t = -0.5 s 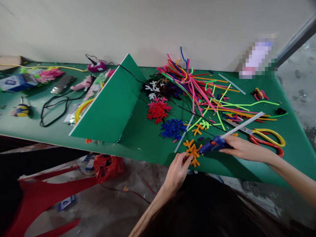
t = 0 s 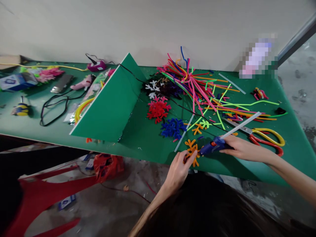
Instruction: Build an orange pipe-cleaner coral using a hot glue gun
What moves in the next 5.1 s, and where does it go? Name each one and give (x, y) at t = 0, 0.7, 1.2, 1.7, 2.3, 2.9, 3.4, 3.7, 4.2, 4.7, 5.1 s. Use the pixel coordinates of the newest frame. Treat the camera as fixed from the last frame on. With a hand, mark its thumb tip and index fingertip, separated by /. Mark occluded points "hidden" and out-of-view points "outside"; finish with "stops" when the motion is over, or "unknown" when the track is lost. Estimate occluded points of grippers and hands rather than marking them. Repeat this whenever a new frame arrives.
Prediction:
blue hot glue gun: (214, 145) (217, 146) (218, 146) (219, 144) (219, 144) (184, 139) (152, 137) (154, 139) stops
small orange pipe-cleaner branch: (236, 138) (236, 138) (236, 138) (236, 138) (236, 138) (236, 138) (237, 138) (231, 138) (214, 151) (213, 152) (210, 156)
right hand: (219, 151)/(214, 147) (223, 152)/(218, 149) (223, 152)/(220, 149) (224, 149)/(221, 146) (224, 149)/(221, 146) (197, 140)/(187, 130) (237, 140)/(238, 133) (233, 143)/(232, 138) (221, 156)/(215, 151) (212, 156)/(214, 148) (212, 164)/(207, 162)

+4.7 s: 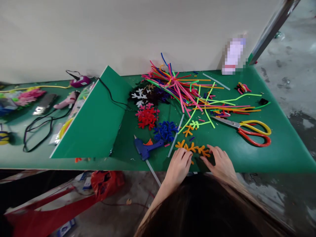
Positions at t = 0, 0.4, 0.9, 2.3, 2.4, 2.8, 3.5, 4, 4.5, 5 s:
orange pipe-cleaner coral: (187, 150) (187, 152) (186, 151) (186, 149) (186, 149) (185, 148) (186, 150) (190, 149) (194, 152) (202, 152)
small orange pipe-cleaner branch: (203, 151) (200, 156) (195, 155) hidden hidden hidden hidden hidden hidden hidden
left hand: (191, 156)/(193, 155) (183, 158)/(186, 153) (182, 157)/(186, 148) (184, 154)/(185, 147) (184, 154)/(185, 147) (183, 154)/(185, 147) (185, 154)/(181, 148) (184, 157)/(181, 146) (189, 158)/(187, 142) (192, 160)/(189, 145)
right hand: (204, 156)/(205, 147) (204, 163)/(199, 162) (199, 160)/(195, 163) (194, 148)/(191, 150) (195, 149)/(191, 151) (195, 152)/(190, 152) (194, 149)/(192, 150) (202, 143)/(194, 141) (202, 151)/(194, 144) (219, 153)/(215, 148)

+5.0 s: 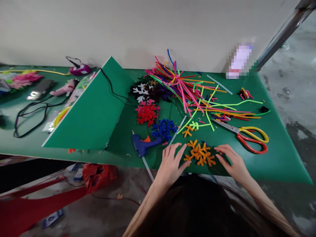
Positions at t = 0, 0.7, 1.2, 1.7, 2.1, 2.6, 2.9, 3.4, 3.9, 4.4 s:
blue hot glue gun: (143, 145) (143, 145) (143, 145) (138, 145) (157, 120) (214, 144) (212, 146) (211, 147) (213, 148) (219, 149)
orange pipe-cleaner coral: (200, 153) (200, 152) (202, 154) (196, 147) (195, 149) stops
left hand: (189, 161)/(187, 146) (204, 177)/(204, 163) (190, 161)/(190, 154) (186, 166)/(189, 162) (192, 166)/(191, 167) (191, 162)/(192, 156) (189, 162)/(190, 156) (189, 163)/(189, 158) stops
right hand: (217, 156)/(213, 151) (214, 143)/(214, 134) (213, 145)/(207, 138) (146, 144)/(143, 141) (164, 131)/(159, 126) (217, 152)/(221, 150) (213, 153)/(215, 149) (211, 153)/(216, 153) (214, 155)/(220, 155) (222, 154)/(221, 153)

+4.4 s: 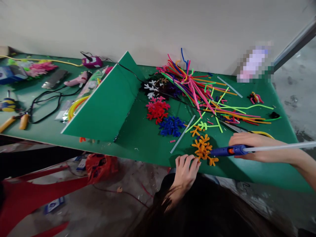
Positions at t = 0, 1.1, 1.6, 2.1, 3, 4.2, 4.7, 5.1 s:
blue hot glue gun: (231, 151) (148, 137) stops
small orange pipe-cleaner branch: (196, 131) (195, 131) (229, 131) (211, 162) hidden hidden hidden hidden
left hand: (198, 162)/(199, 160) (199, 179)/(205, 177) (196, 178)/(202, 175) (199, 165)/(200, 160) (196, 164)/(199, 160) (199, 156)/(197, 140) (194, 150)/(199, 143) (194, 154)/(197, 143)
right hand: (235, 155)/(233, 155) (200, 128)/(195, 129) (224, 134)/(222, 134) (216, 162)/(208, 160) (207, 165)/(203, 156) (215, 155)/(208, 143) (216, 153)/(210, 147) (216, 161)/(213, 156)

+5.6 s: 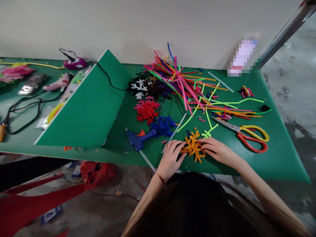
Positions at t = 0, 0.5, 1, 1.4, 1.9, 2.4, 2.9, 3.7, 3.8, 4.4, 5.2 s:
orange pipe-cleaner coral: (194, 146) (190, 144) (189, 141) (189, 142) (190, 141) (190, 149) (189, 152) (189, 155) (189, 156) (190, 156) (186, 156)
left hand: (185, 152)/(187, 143) (179, 153)/(183, 144) (186, 157)/(193, 152) (188, 159)/(193, 152) (191, 161)/(194, 151) (189, 164)/(193, 161) (196, 172)/(201, 164) (181, 149)/(188, 145) (182, 148)/(188, 145) (181, 147)/(182, 145) (188, 170)/(195, 159)
right hand: (205, 149)/(201, 152) (205, 149)/(199, 145) (203, 150)/(197, 148) (203, 142)/(199, 142) (201, 141)/(195, 138) (197, 148)/(193, 146) (195, 139)/(189, 138) (197, 157)/(195, 153) (197, 156)/(195, 154) (199, 159)/(197, 155) (196, 146)/(190, 148)

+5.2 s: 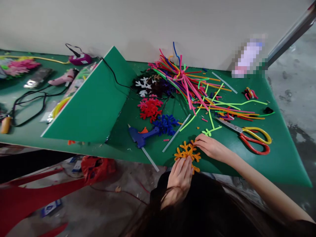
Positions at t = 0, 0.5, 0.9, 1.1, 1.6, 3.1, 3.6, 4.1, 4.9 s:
orange pipe-cleaner coral: (188, 155) (187, 151) (192, 146) stops
left hand: (189, 169)/(197, 158) (186, 160)/(191, 159) (166, 155)/(169, 152) (184, 160)/(180, 157) (146, 168)/(151, 157) (172, 153)/(174, 149) (175, 156)/(171, 152) (182, 159)/(176, 156) (189, 172)/(179, 157)
right hand: (198, 145)/(192, 147) (202, 147)/(195, 139) (198, 141)/(190, 136) (208, 140)/(205, 128) (215, 146)/(213, 136) (218, 143)/(216, 136) stops

